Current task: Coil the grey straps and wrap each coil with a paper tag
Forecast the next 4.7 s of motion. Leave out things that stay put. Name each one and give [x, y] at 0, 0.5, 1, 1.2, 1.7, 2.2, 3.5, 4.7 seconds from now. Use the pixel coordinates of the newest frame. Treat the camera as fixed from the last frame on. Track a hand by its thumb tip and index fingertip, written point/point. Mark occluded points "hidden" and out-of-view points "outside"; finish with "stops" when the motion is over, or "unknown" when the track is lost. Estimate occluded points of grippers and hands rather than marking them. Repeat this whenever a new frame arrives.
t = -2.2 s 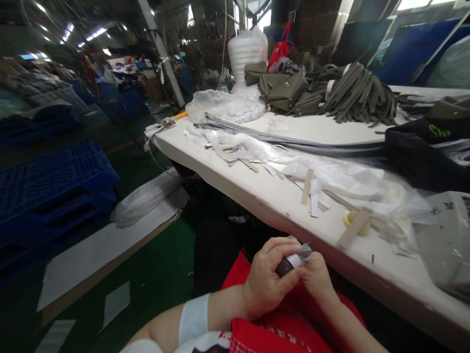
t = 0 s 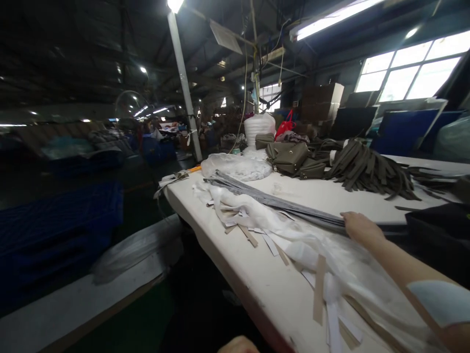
grey strap: hidden [322, 216] [296, 207] [273, 283] [138, 289] [167, 328] outside outside
right hand: [347, 221]/[340, 218] [353, 227]/[350, 231] [320, 206]/[322, 210] [280, 286]/[287, 292] outside outside outside outside

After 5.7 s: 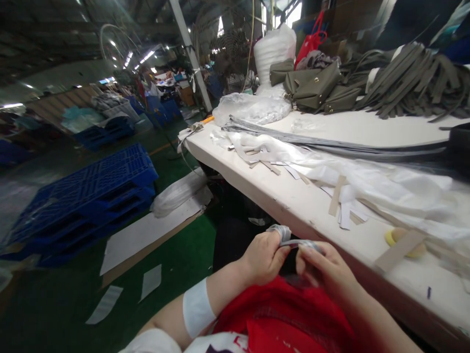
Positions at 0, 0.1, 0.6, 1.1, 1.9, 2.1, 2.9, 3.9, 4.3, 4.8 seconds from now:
grey strap: [288, 239] [287, 236] [253, 239] [273, 251] [270, 242] [255, 214] [264, 235] [287, 254] [306, 308] [293, 308]
left hand: [288, 244]/[291, 240] [285, 243]/[287, 253] [243, 212]/[253, 204] [266, 238]/[284, 270] [261, 227]/[276, 256] [240, 203]/[261, 210] [251, 216]/[264, 240] [286, 244]/[293, 237] [303, 276]/[304, 263] [295, 286]/[303, 293]
right hand: [295, 245]/[293, 270] [299, 240]/[297, 243] [261, 282]/[267, 303] [280, 266]/[272, 260] [282, 251]/[272, 241] [261, 264]/[259, 274] [283, 236]/[282, 252] [286, 262]/[285, 255] [304, 303]/[306, 299] [294, 315]/[292, 313]

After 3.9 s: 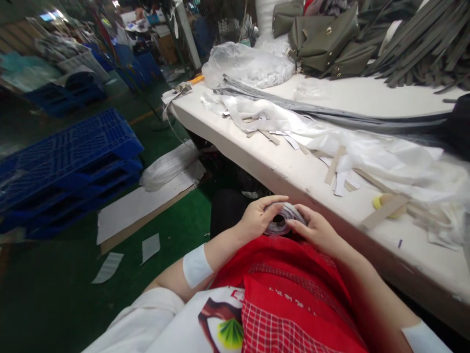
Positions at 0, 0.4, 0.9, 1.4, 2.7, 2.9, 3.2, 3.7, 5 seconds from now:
grey strap: [283, 218] [296, 260] [285, 260] [280, 256] [279, 253] [278, 255] [279, 256] [281, 257] [287, 264]
paper tag strip: [335, 165] [335, 165] [335, 165] [335, 165] [337, 156] [339, 161] [316, 197] [313, 253] [294, 243]
left hand: [285, 208]/[290, 202] [297, 235]/[296, 226] [289, 244]/[294, 249] [288, 239]/[291, 250] [284, 238]/[289, 244] [283, 238]/[288, 245] [285, 236]/[291, 245] [285, 236]/[292, 243] [292, 247]/[295, 256]
right hand: [282, 224]/[280, 219] [296, 256]/[296, 253] [287, 265]/[283, 264] [370, 227]/[354, 209] [330, 178]/[328, 179] [346, 180]/[337, 181] [360, 215]/[352, 214] [353, 269]/[343, 262] [297, 228]/[291, 239]

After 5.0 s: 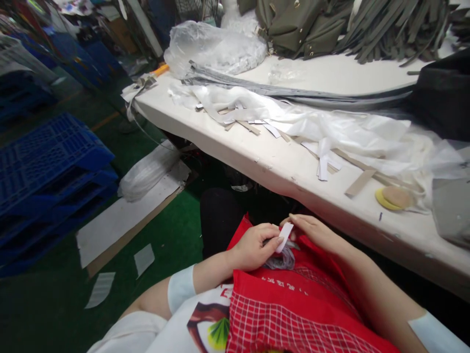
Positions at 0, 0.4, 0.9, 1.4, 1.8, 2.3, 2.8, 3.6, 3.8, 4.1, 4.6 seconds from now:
grey strap: [281, 257] [282, 254] [282, 253] [283, 251] [280, 252] [293, 239] [324, 222] [316, 222] [322, 219] [312, 214] [302, 206]
paper tag strip: [284, 236] [282, 233] [285, 231] [282, 233] [281, 239] [300, 235] [330, 221] [319, 220] [327, 220] [314, 220] [301, 213]
left hand: [284, 240]/[287, 247] [281, 239]/[284, 244] [284, 233]/[286, 242] [285, 239]/[280, 231] [290, 246]/[286, 243] [305, 227]/[308, 227] [332, 215]/[322, 207] [321, 210]/[310, 211] [326, 212]/[316, 213] [309, 212]/[306, 213] [300, 207]/[300, 208]
right hand: [286, 219]/[282, 230] [278, 225]/[275, 228] [289, 224]/[281, 229] [283, 235]/[286, 236] [290, 240]/[286, 242] [309, 248]/[306, 222] outside outside [412, 237]/[399, 240] [319, 222]/[314, 230] [304, 219]/[299, 225]

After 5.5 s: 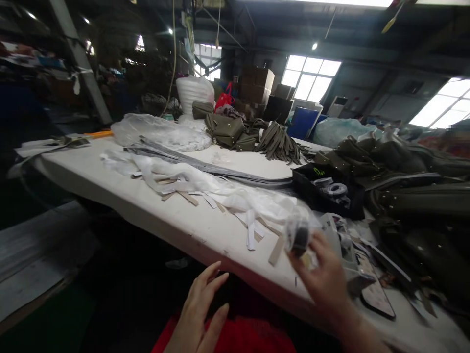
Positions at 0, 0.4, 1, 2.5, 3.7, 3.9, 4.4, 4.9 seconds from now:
grey strap: hidden hidden [249, 176] [169, 167] [185, 327] [190, 320] [189, 316] [199, 317]
left hand: [222, 306]/[229, 279] [215, 295]/[219, 279] [217, 216]/[210, 206] outside/[11, 114] [179, 342]/outside [188, 322]/[195, 347] [190, 308]/[196, 333] [190, 318]/outside
right hand: [289, 249]/[291, 241] [321, 183]/[325, 177] [260, 179]/[261, 182] [237, 205]/[242, 193] [202, 276]/[198, 275] [203, 278]/[200, 278] [209, 305]/[206, 287] [225, 288]/[212, 281]

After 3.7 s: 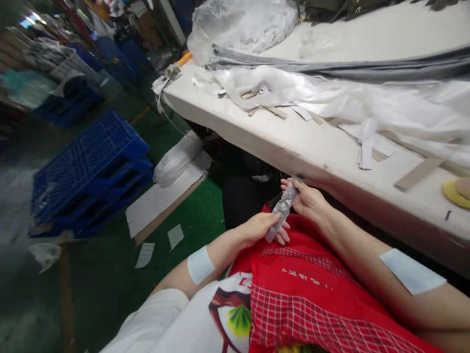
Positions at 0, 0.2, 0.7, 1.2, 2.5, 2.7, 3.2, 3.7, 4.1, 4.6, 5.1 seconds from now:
grey strap: [283, 209] [286, 206] [287, 204] [293, 207] [298, 181] [279, 182] [287, 181] [266, 166] [279, 175] [270, 182] [231, 146]
left hand: [284, 214]/[289, 230] [288, 206]/[292, 222] [288, 199]/[293, 215] [289, 205]/[291, 228] [288, 188]/[291, 212] [272, 168]/[291, 184] [284, 190]/[282, 184] [244, 148]/[277, 166] [285, 184]/[281, 167] [261, 162]/[271, 193] [196, 124]/[217, 117]
right hand: [292, 182]/[289, 180] [294, 184]/[291, 183] [302, 202]/[298, 190] [316, 196]/[301, 187] [314, 184]/[305, 166] [288, 205]/[275, 199] [309, 176]/[303, 200] [275, 203]/[268, 207] [307, 188]/[297, 211] [286, 190]/[273, 170] [272, 201]/[271, 214]

